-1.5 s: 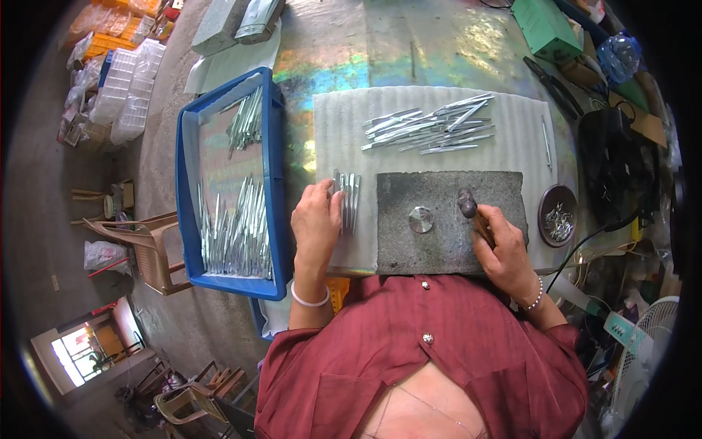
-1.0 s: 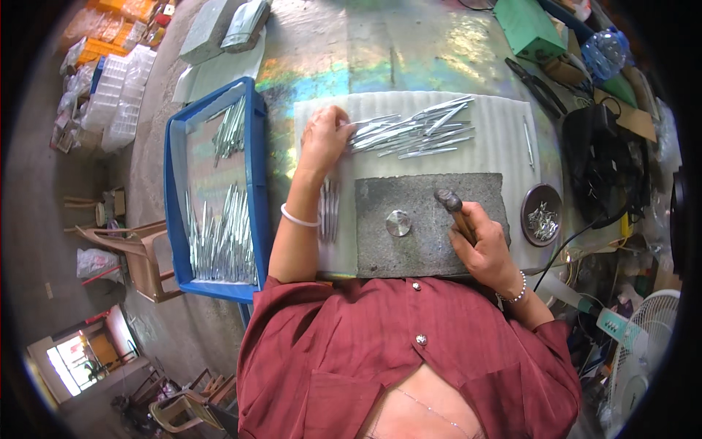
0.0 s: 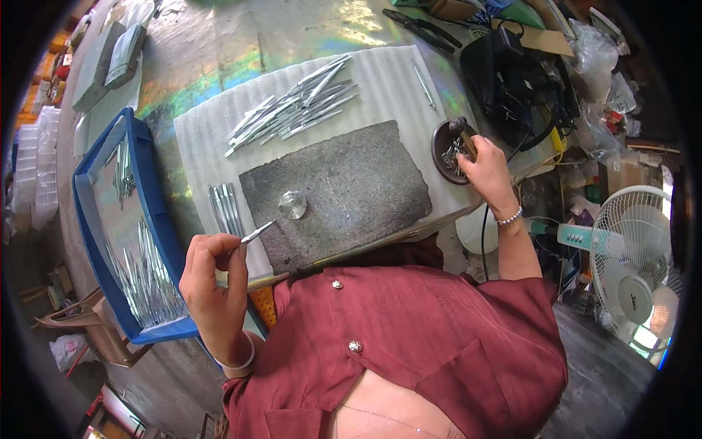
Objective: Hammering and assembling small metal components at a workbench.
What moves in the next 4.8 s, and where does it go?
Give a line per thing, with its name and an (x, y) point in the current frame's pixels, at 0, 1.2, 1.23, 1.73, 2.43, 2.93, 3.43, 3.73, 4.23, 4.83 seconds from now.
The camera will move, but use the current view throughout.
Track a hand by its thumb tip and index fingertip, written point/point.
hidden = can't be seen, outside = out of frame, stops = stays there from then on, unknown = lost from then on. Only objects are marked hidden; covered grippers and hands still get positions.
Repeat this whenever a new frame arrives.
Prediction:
ball-peen hammer with wooden handle: (466, 139) (483, 138) (482, 138) (326, 210) (261, 225) (283, 213) (292, 198) (301, 188) (310, 185) (264, 222)
slim silver compass leg: (252, 235) (260, 249) (259, 250) (259, 231) (245, 238) (241, 239) (246, 214) (257, 212) (257, 211) (316, 219)
tiny metal pin: hidden hidden hidden (345, 232) (295, 248) (290, 242) hidden hidden hidden hidden
left hand: (236, 249)/(232, 244) (276, 237)/(277, 228) (276, 237)/(277, 228) (278, 237)/(287, 229) (272, 246)/(278, 238) (267, 241)/(274, 237) (283, 216)/(279, 211) (287, 212)/(285, 211) (287, 212)/(285, 209) (299, 224)/(300, 208)
right hand: (463, 153)/(472, 146) (466, 147)/(471, 148) (465, 147)/(471, 148) (354, 227)/(349, 219) (305, 247)/(304, 237) (313, 227)/(311, 200) (319, 208)/(313, 184) (337, 196)/(322, 178) (335, 203)/(324, 177) (313, 237)/(301, 202)

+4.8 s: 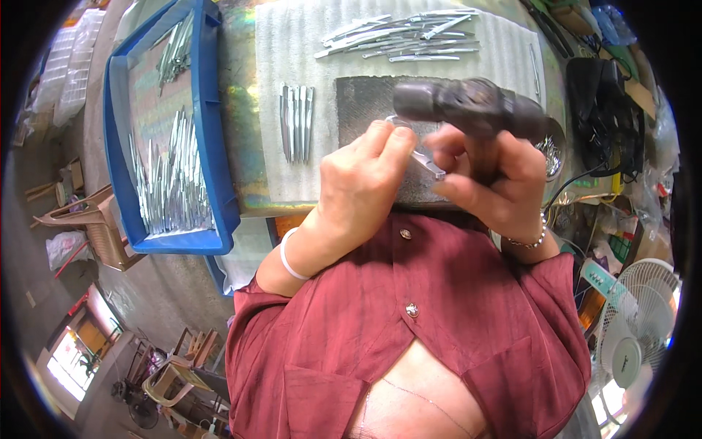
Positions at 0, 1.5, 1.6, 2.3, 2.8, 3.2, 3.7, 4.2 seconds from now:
ball-peen hammer with wooden handle: (480, 134) (615, 346) hidden (464, 121) (454, 98) stops
slim silver compass leg: (419, 157) (418, 150) (420, 150) (305, 112) (315, 136) (345, 157) (390, 145) (390, 154)
silver compass leg with thumbscrew: (534, 70) (534, 70) (534, 70) (534, 70) (534, 70) (551, 70) (443, 156) (410, 154)
left hand: (394, 156)/(406, 139) (389, 147)/(405, 144) (391, 148)/(407, 145) (325, 114)/(352, 117) (346, 149)/(350, 116) (354, 156)/(365, 131) (388, 166)/(393, 141) (388, 170)/(386, 156)
right hand: (439, 176)/(439, 131) (537, 287)/(554, 236) (552, 319)/(576, 267) (483, 151)/(480, 112) (536, 77)/(543, 64) (551, 80)/(549, 69) (460, 131)/(436, 128) (403, 163)/(402, 148)

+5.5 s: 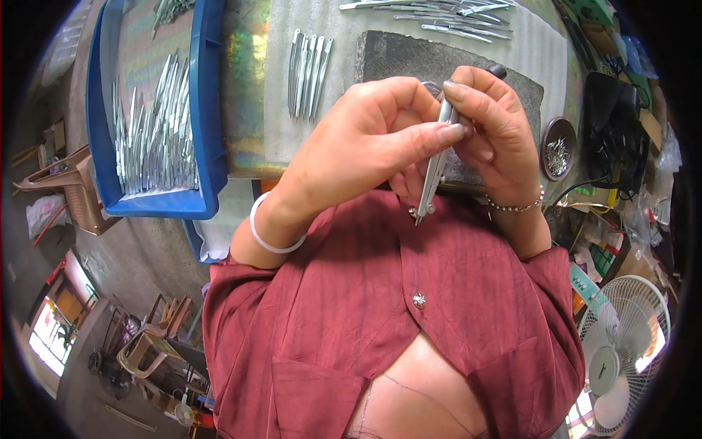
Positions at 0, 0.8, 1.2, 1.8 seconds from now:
slim silver compass leg: (432, 167) (471, 169) (491, 171) (492, 186)
silver compass leg with thumbscrew: (440, 165) (479, 166) (500, 170) (501, 184)
left hand: (455, 132)/(439, 135) (502, 134)/(481, 141) (525, 122)/(501, 140) (532, 152)/(505, 160)
right hand: (455, 85)/(460, 104) (503, 97)/(497, 113) (528, 103)/(520, 121) (535, 124)/(525, 141)

